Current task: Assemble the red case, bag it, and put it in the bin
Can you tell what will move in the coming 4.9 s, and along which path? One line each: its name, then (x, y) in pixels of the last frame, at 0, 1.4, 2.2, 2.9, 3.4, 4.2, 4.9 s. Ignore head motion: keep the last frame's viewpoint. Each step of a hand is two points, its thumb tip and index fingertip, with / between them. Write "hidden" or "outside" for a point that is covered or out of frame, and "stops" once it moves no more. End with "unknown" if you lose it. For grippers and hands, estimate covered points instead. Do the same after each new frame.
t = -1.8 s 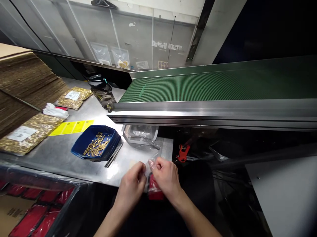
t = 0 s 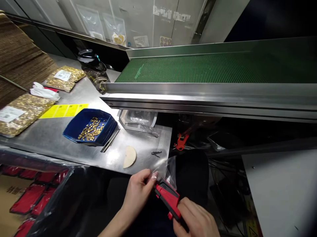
red case with black trim: (169, 199) (163, 187) (171, 187) (177, 191) (167, 207) (170, 212) (166, 209)
clear plastic bag: (166, 174) (163, 187) (171, 188) (178, 195) (166, 204) (170, 207) (166, 209)
left hand: (156, 173)/(146, 186) (162, 171)/(162, 173) (164, 186)/(160, 183) (166, 200)/(176, 182) (146, 199)/(156, 185) (169, 199)/(173, 186) (163, 194)/(167, 192)
right hand: (178, 213)/(175, 219) (171, 176)/(169, 179) (183, 190)/(180, 194) (198, 199)/(196, 202) (188, 205)/(191, 216) (173, 177)/(174, 183) (172, 202)/(163, 196)

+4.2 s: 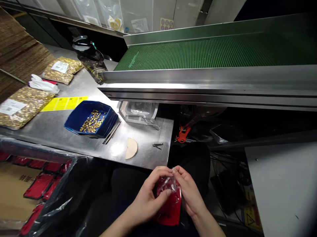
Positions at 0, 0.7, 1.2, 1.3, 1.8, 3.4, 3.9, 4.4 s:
red case with black trim: (169, 201) (166, 200) (167, 202) (165, 204) (153, 200) outside (5, 190) hidden
clear plastic bag: (169, 196) (166, 198) (167, 201) (165, 203) (153, 198) outside (5, 190) hidden
left hand: (169, 189)/(172, 176) (163, 184)/(168, 183) (162, 193)/(168, 195) (159, 195)/(165, 183) (144, 193)/(154, 176) outside (7, 174)/(3, 177) outside
right hand: (173, 168)/(174, 174) (172, 191)/(163, 186) (171, 187)/(165, 172) (170, 189)/(162, 176) (158, 194)/(156, 181) unknown

